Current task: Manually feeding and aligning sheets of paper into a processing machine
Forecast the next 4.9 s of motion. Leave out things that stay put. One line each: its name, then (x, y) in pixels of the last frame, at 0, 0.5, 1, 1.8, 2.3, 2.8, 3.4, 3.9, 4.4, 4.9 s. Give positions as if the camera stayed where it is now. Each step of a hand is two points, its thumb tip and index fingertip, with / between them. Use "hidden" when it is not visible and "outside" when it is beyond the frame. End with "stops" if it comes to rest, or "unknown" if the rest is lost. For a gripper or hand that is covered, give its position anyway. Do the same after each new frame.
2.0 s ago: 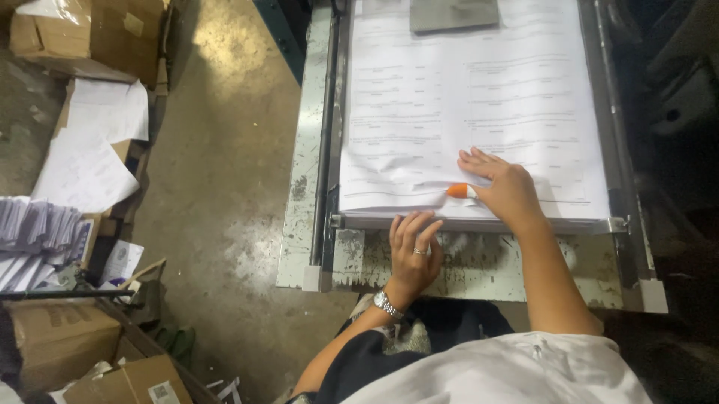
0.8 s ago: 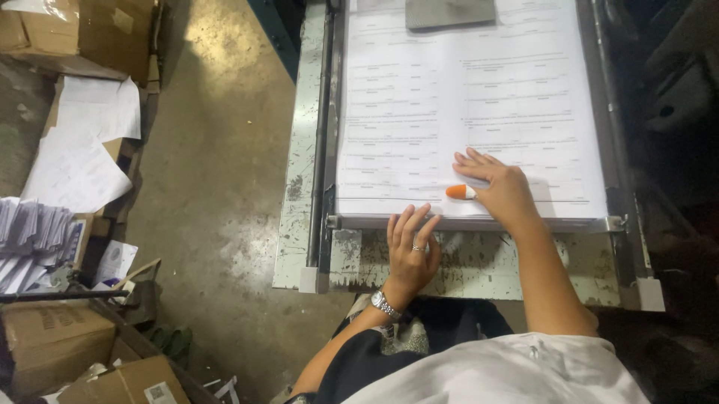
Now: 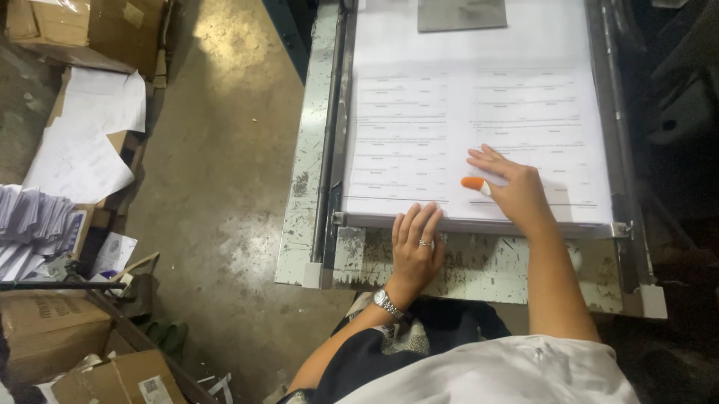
printed white paper sheet: (474, 108) (477, 107) (477, 104) (476, 109) (477, 106) (476, 109) (476, 108) (476, 112) (476, 123) (476, 132)
right hand: (470, 182)/(466, 161) (461, 197)/(463, 163) (475, 180)/(462, 164) (468, 204)/(466, 166) (469, 183)/(459, 166) (463, 194)/(463, 166) (467, 184)/(461, 160) (469, 205)/(467, 165) (475, 188)/(464, 166) (478, 204)/(469, 160)

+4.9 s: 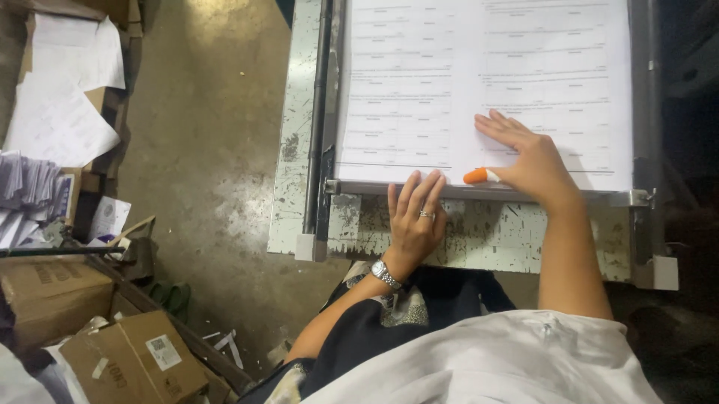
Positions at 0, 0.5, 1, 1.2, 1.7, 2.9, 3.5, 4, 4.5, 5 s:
printed white paper sheet: (485, 85) (486, 92) (486, 89) (486, 92) (486, 97) (486, 74) (486, 67) (483, 30) (488, 28) (487, 36)
left hand: (436, 202)/(446, 176) (438, 206)/(452, 186) (439, 201)/(449, 175) (439, 200)/(450, 174) (439, 206)/(454, 190) (438, 200)/(438, 177) (438, 199)/(443, 172) (439, 207)/(446, 183) stops
right hand: (483, 168)/(475, 119) (475, 152)/(474, 129) (485, 145)/(478, 125) (484, 168)/(476, 119) (472, 152)/(473, 129) (477, 152)/(480, 121) (469, 167)/(479, 119) (473, 156)/(474, 124) (472, 150)/(473, 115) (467, 168)/(469, 121)

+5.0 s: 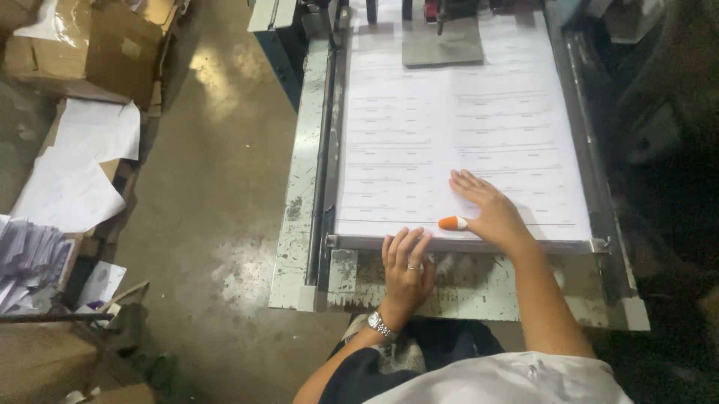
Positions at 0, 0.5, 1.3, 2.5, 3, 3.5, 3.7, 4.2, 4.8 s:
right hand: (451, 223)/(449, 183) (453, 213)/(447, 182) (457, 201)/(446, 182) (457, 208)/(450, 183) (478, 197)/(454, 175) (453, 225)/(450, 179) (449, 217)/(450, 180) (460, 200)/(449, 179) (462, 223)/(457, 186)

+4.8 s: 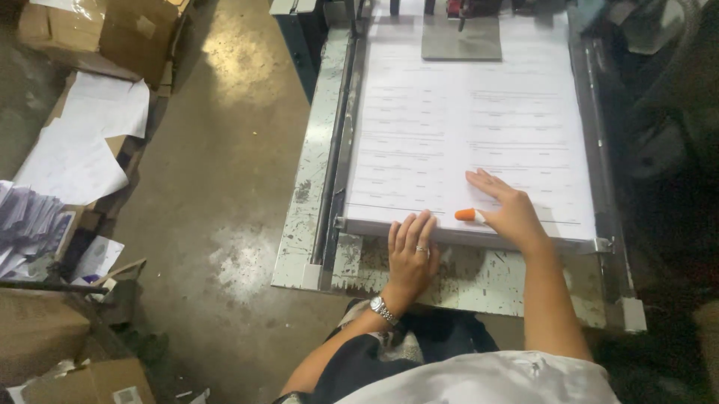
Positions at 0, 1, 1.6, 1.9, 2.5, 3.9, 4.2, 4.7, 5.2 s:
left hand: (431, 244)/(435, 218) (432, 247)/(440, 222) (430, 245)/(440, 224) (432, 247)/(441, 227) (431, 248)/(441, 223) (432, 249)/(444, 229) (433, 249)/(444, 231) (432, 249)/(442, 224) (431, 247)/(440, 224)
right hand: (469, 215)/(468, 179) (469, 200)/(465, 176) (460, 216)/(464, 178) (464, 206)/(462, 180) (472, 203)/(465, 174) (457, 217)/(461, 182) (459, 209)/(461, 182) (465, 211)/(460, 181) (456, 216)/(457, 186)

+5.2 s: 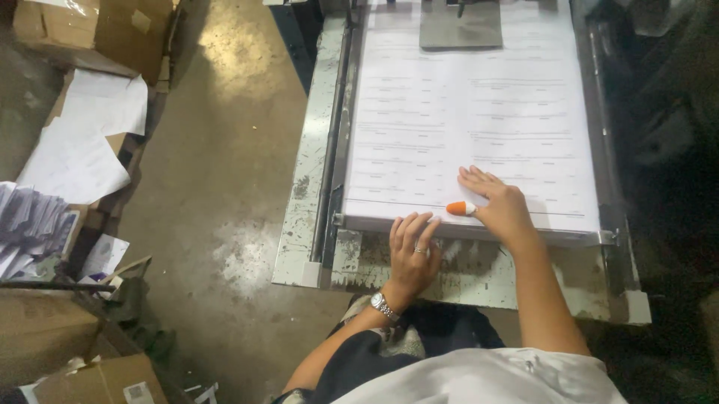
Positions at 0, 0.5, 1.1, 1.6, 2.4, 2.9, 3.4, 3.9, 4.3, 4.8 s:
right hand: (456, 209)/(458, 178) (464, 218)/(464, 174) (479, 200)/(472, 175) (479, 211)/(476, 175) (477, 200)/(471, 172) (470, 203)/(469, 178) (473, 210)/(474, 173) (471, 203)/(469, 174) (467, 213)/(468, 175) (468, 196)/(469, 171)

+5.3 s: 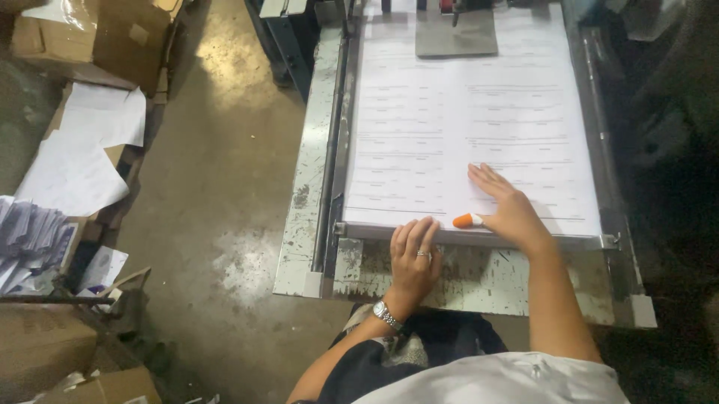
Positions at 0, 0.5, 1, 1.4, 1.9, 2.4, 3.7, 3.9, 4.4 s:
right hand: (467, 220)/(466, 173) (461, 207)/(465, 177) (469, 195)/(465, 174) (466, 220)/(468, 174) (467, 202)/(464, 177) (463, 215)/(464, 176) (478, 193)/(475, 181) (496, 175)/(499, 167) (474, 215)/(473, 173)

